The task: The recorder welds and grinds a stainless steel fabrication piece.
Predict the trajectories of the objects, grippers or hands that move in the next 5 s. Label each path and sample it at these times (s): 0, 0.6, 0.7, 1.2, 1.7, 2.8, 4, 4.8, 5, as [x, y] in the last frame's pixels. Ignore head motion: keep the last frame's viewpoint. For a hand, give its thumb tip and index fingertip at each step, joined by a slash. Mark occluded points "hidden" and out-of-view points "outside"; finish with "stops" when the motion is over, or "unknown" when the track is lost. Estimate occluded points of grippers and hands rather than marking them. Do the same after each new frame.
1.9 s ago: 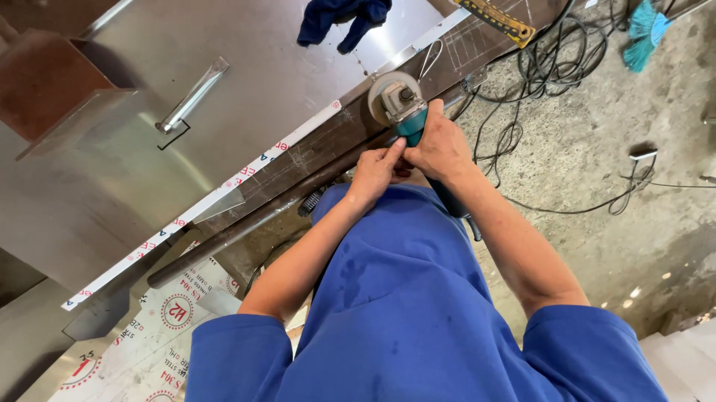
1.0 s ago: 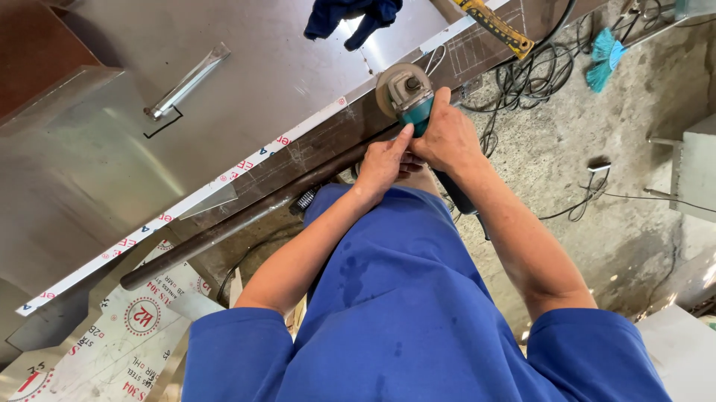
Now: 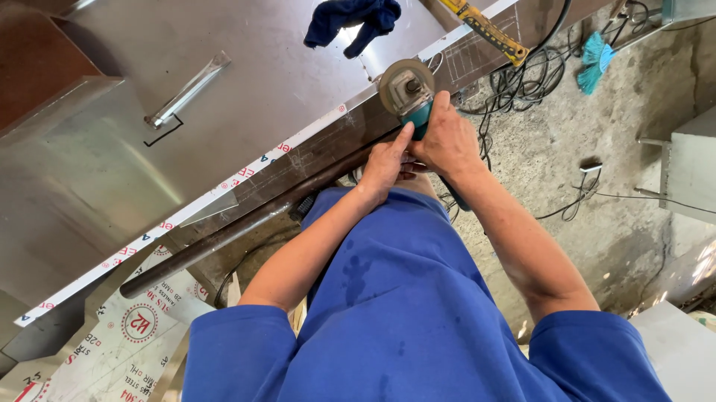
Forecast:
teal angle grinder: [418, 115] [419, 114] [418, 115] [426, 115] [419, 118] [427, 124] [565, 231] [686, 292] [700, 281]
left hand: [408, 127]/[420, 150] [407, 125]/[420, 150] [407, 125]/[419, 149] [412, 126]/[421, 149] [408, 127]/[418, 149] [405, 140]/[414, 153] [468, 238]/[453, 222] [633, 324]/[616, 292] [648, 301]/[642, 270]
right hand: [411, 134]/[440, 110] [410, 134]/[440, 108] [410, 134]/[439, 109] [411, 132]/[442, 111] [408, 130]/[437, 109] [414, 139]/[443, 100] [564, 226]/[570, 207] [685, 291]/[666, 279] [684, 272]/[675, 268]

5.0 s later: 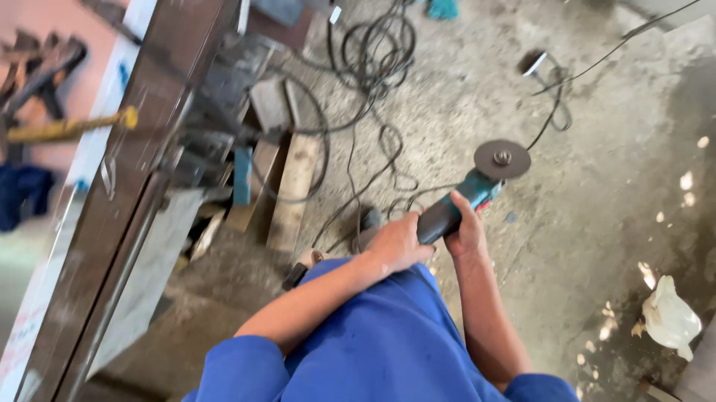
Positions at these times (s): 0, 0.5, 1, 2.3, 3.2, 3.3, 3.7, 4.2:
teal angle grinder: [470, 194] [501, 32] outside hidden hidden hidden hidden hidden
left hand: [433, 249]/[418, 219] [470, 96]/[461, 54] [403, 86]/[405, 79] [374, 84]/[372, 94] [285, 225]/[286, 229] [261, 221]/[261, 226] [144, 215]/[143, 218] outside
right hand: [455, 194]/[454, 191] [481, 52]/[479, 51] outside outside [216, 64]/[211, 52] [174, 75]/[167, 64] [29, 93]/[33, 88] [22, 69]/[49, 73]

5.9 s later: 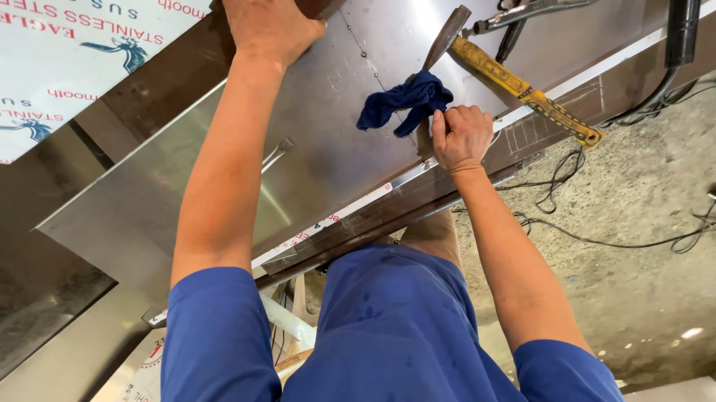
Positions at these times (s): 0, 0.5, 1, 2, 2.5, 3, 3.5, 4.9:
short rusty I-beam block: hidden [290, 34] [195, 66] [16, 179] [124, 201] [110, 185] [146, 207] [146, 207]
right hand: [435, 111]/[446, 125] [430, 111]/[442, 123] [438, 109]/[450, 121] [436, 100]/[446, 112] [439, 99]/[447, 110] [439, 100]/[446, 111] [433, 101]/[445, 110] [446, 102]/[452, 101]

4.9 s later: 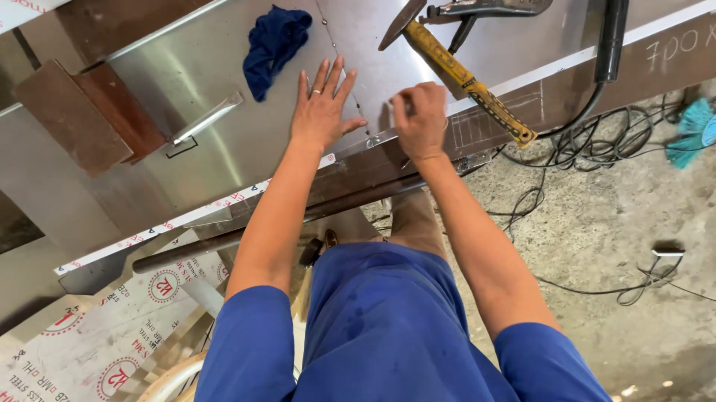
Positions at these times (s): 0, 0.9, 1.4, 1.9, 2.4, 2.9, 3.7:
dark blue cloth glove: [274, 47] [274, 47] [274, 47] [274, 47] [241, 48] [210, 74] [210, 74]
yellow-handled hammer: [456, 73] [436, 74] stops
left hand: [365, 124]/[355, 68] [367, 118]/[347, 61] [366, 119]/[348, 63] [361, 113]/[342, 60] [305, 93]/[269, 53] [306, 88]/[273, 46] [322, 21]/outside
right hand: [399, 95]/[405, 95] [447, 123]/[460, 90] [443, 53]/[491, 26] [432, 39]/[490, 11] [432, 44]/[490, 14] [428, 40]/[486, 8] [428, 36]/[488, 9]

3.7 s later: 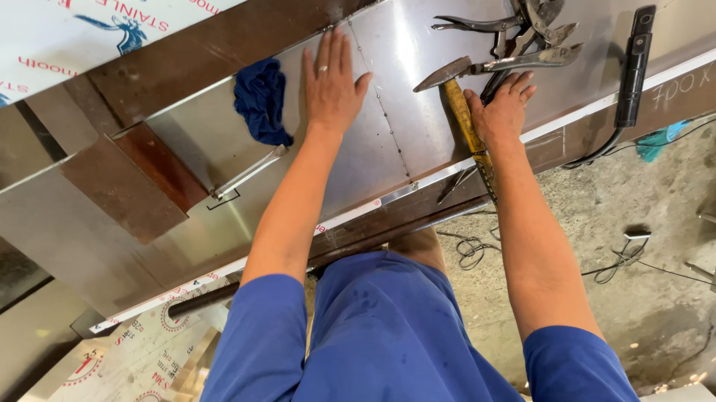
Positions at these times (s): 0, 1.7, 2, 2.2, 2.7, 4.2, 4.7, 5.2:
stainless panel with printed protective film: [89, 31] [89, 31] [89, 31] [89, 31] [89, 31] hidden hidden outside
right hand: [466, 92]/[521, 71] [430, 331]/[427, 340] [456, 273]/[454, 273] [470, 232]/[472, 225] [428, 44]/[436, 22] unknown

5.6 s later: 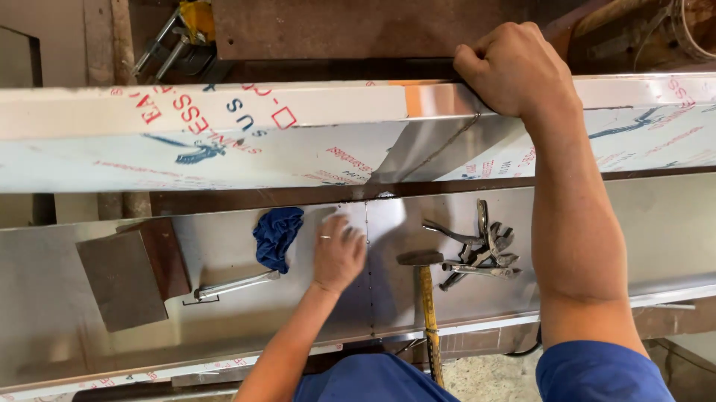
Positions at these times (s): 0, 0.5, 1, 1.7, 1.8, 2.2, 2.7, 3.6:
stainless panel with printed protective film: [375, 128] [375, 152] [392, 170] [380, 189] [376, 188] [387, 263] [314, 205] [390, 157]
long rusty steel channel: [369, 28] [369, 28] [369, 28] [367, 85] [374, 85] [416, 104] outside [447, 294]
left hand: [362, 237]/[342, 218] [403, 158]/[362, 127] [409, 174]/[365, 136] [386, 144]/[376, 136] [387, 147]/[379, 139] [455, 288]/[415, 232] [400, 193]/[364, 175] [409, 171]/[349, 106]
right hand: [463, 49]/[480, 66] [416, 77]/[427, 95] [371, 91]/[356, 21] [404, 129]/[368, 77] [404, 131]/[370, 78] [429, 178]/[383, 102] unknown

